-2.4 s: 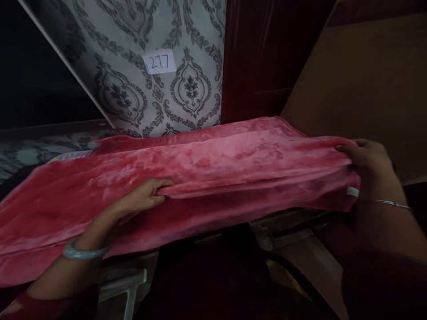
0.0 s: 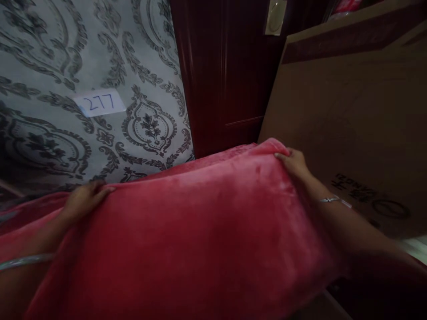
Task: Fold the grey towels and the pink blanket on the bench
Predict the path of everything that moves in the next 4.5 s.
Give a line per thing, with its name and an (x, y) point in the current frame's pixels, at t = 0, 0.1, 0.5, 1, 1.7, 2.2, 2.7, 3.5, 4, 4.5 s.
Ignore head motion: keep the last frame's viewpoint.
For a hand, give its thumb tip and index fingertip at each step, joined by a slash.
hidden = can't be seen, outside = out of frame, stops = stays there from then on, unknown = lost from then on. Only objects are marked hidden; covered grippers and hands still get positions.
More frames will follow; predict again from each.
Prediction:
pink fleece blanket: (170, 236) (162, 222) (170, 223) (172, 216) (137, 240) (139, 257) (145, 262) (124, 275) (131, 284) (128, 293)
left hand: (113, 184)/(108, 189) (104, 169)/(95, 176) (142, 180)/(141, 179) unknown
right hand: (273, 154)/(274, 155) (269, 141)/(270, 142) (248, 157)/(248, 156) (274, 173)/(276, 175) (298, 190)/(300, 190) unknown

